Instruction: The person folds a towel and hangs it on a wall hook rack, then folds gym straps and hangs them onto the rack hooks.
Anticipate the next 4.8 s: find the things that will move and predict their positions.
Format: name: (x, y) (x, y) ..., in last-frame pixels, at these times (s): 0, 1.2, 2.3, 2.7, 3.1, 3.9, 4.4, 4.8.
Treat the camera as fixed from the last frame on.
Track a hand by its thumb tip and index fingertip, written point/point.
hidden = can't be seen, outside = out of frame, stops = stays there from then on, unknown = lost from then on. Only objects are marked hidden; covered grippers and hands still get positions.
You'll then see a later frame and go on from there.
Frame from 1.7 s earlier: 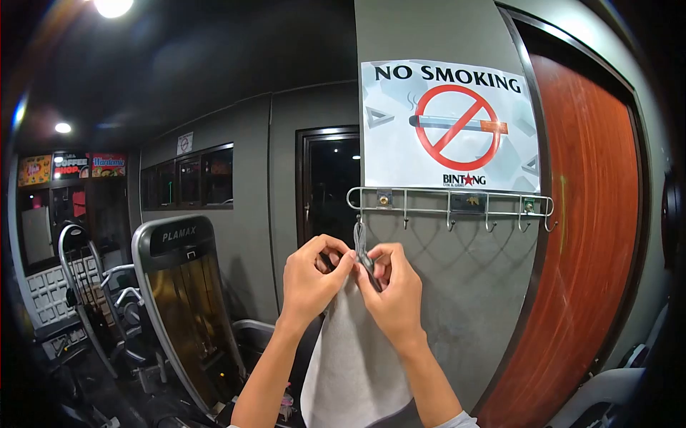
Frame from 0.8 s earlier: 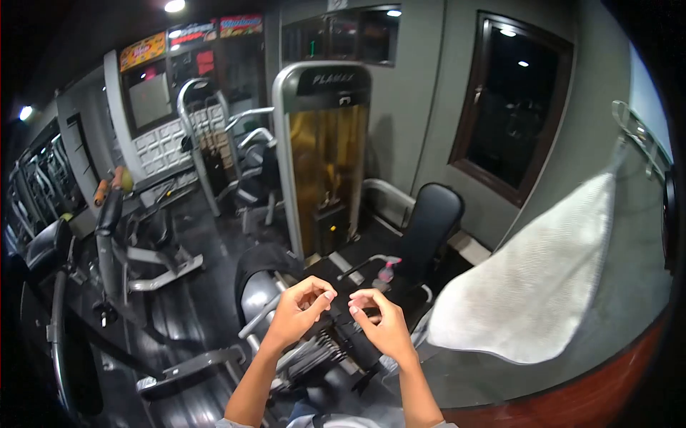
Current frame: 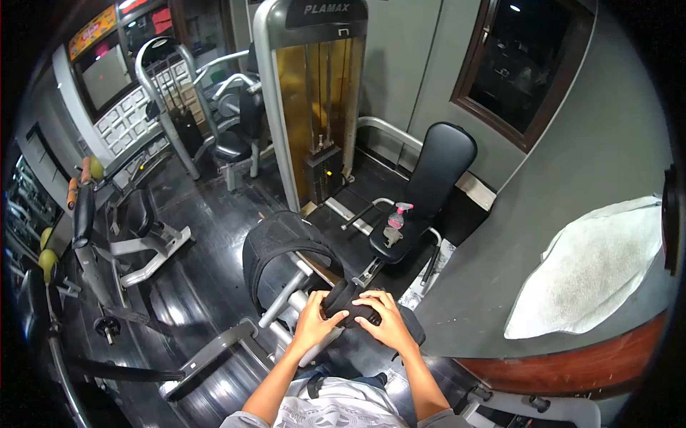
black padded ankle strap with metal rings: (357, 308) (344, 289) (389, 339) (397, 353) (395, 362) (418, 357) (411, 369) (405, 369)
left hand: (347, 311)/(332, 292) (322, 286)/(327, 275) (352, 340)/(358, 325) (366, 392)/(367, 373) (387, 384)/(361, 340) (425, 375)/(390, 343) (420, 372)/(385, 355) (417, 371)/(380, 355)
right hand: (358, 319)/(356, 300) (337, 295)/(357, 262) (408, 337)/(382, 289) (415, 316)/(404, 294) (401, 359)/(390, 356) (424, 372)/(424, 346) (429, 366)/(420, 350) (423, 367)/(414, 352)

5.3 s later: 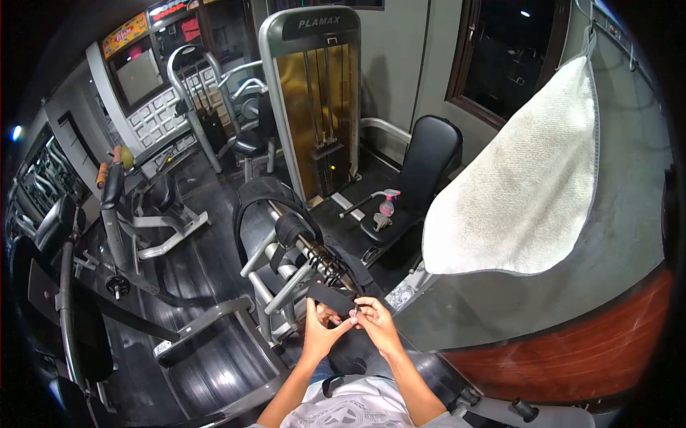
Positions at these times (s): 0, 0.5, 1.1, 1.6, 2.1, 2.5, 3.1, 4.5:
black padded ankle strap with metal rings: (333, 303) (344, 311) (340, 306) (338, 307) (336, 299) (330, 294) (317, 274) (340, 292)
left hand: (355, 317)/(323, 287) (348, 318)/(341, 314) (332, 296)/(329, 288) (330, 292)/(332, 276) (329, 292)/(327, 275) (326, 280)/(322, 268) (292, 266)/(294, 261) (311, 278)/(338, 270)
right hand: (351, 310)/(354, 297) (359, 308)/(354, 293) (349, 305)/(347, 293) (343, 287)/(340, 277) (350, 239)/(342, 231) (331, 269)/(324, 260) (366, 314)/(364, 313) (370, 327)/(377, 326)

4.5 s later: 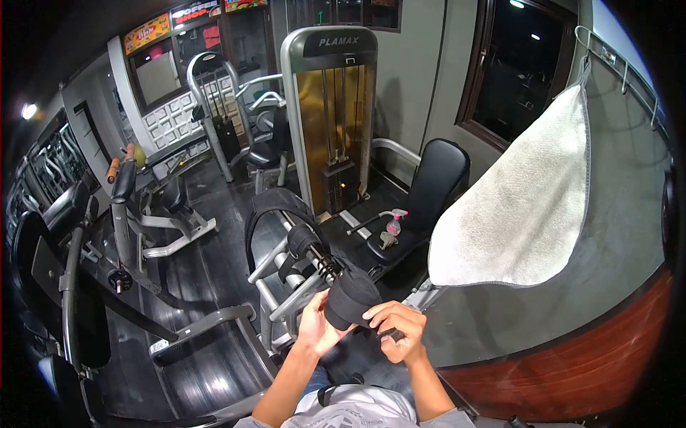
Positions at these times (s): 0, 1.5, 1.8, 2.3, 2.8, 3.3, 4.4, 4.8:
black padded ankle strap with metal rings: (349, 299) (337, 309) (339, 310) (346, 304) (362, 319) (369, 327) (480, 317) (578, 228)
left hand: (321, 285)/(347, 279) (319, 297)/(358, 291) (322, 300)/(358, 293) (338, 295)/(372, 294) (371, 305)/(393, 312) (370, 305)/(377, 309) (502, 310)/(508, 294) (612, 193)/(607, 176)
right hand: (377, 330)/(383, 331) (349, 314)/(353, 294) (347, 319)/(351, 301) (366, 305)/(377, 280) (391, 323)/(395, 309) (391, 334)/(400, 326) (512, 310)/(521, 297) (616, 197)/(622, 179)

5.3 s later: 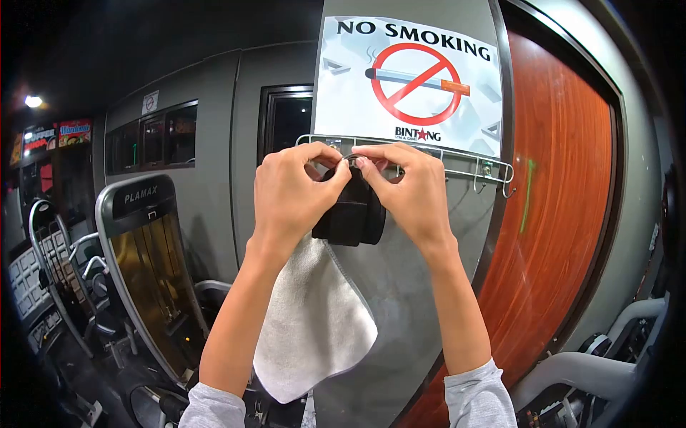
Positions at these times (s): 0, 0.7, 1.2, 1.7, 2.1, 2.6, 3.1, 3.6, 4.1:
left hand: (343, 161)/(337, 156) (337, 167)/(335, 162) (341, 181)/(338, 171) (297, 273)/(302, 254) (223, 381)/(222, 366) outside/(177, 421) (185, 425)/(168, 408) (155, 415)/(160, 408) (152, 423)/(142, 391)
right hand: (365, 161)/(362, 147) (362, 165)/(361, 155) (364, 194)/(361, 179) (328, 337)/(317, 319) (234, 403)/(230, 388) (190, 421)/(182, 409) (189, 419)/(175, 402) (186, 410)/(172, 395) (170, 400)/(168, 395)

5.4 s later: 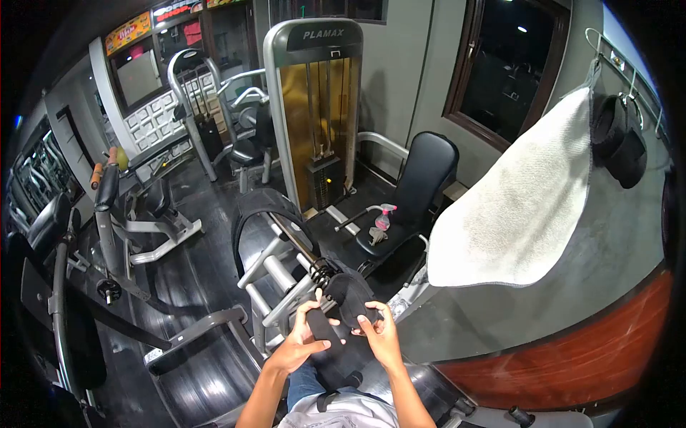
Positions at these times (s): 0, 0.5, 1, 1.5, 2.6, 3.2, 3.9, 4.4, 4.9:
black padded ankle strap with metal rings: (345, 304) (303, 299) (297, 289) (319, 288) (344, 304) (340, 308) (340, 313) (345, 316) (349, 317)
left hand: (330, 343)/(320, 300) (300, 310)/(276, 289) (302, 312)/(270, 277) (326, 310)/(303, 281) (350, 312)/(331, 280) (345, 312)/(331, 287) (350, 321)/(329, 291) (356, 316)/(346, 313) (340, 306)/(335, 305)
right hand: (358, 317)/(366, 303) (327, 309)/(324, 300) (310, 316)/(313, 289) (334, 308)/(337, 279) (355, 318)/(359, 285) (358, 314)/(357, 283) (358, 317)/(355, 303) (357, 310)/(356, 295) (359, 311)/(359, 300)

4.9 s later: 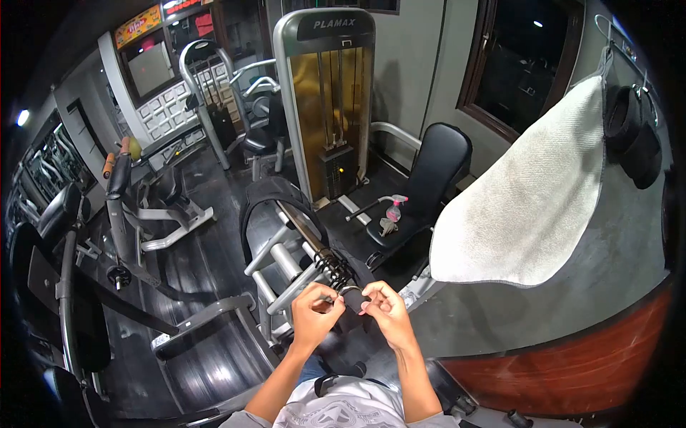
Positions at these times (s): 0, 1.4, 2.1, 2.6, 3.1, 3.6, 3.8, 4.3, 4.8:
black padded ankle strap with metal rings: (348, 308) (342, 283) (339, 270) (319, 255) (314, 256) (322, 272) (329, 277) (344, 283) (338, 281)
left hand: (341, 296)/(336, 296) (329, 276)/(332, 260) (353, 287)/(338, 251) (300, 247)/(312, 231) (284, 239)/(299, 226) (295, 254)/(321, 247) (301, 258)/(333, 255) (316, 259)/(353, 263) (316, 262)/(354, 265)
right hand: (359, 302)/(360, 291) (362, 184)/(356, 178) (338, 161)/(334, 160) (339, 253)/(330, 247) (332, 304)/(326, 299) (336, 322)/(330, 315) (346, 325)/(336, 315) (356, 322)/(349, 312) (360, 310)/(347, 309)

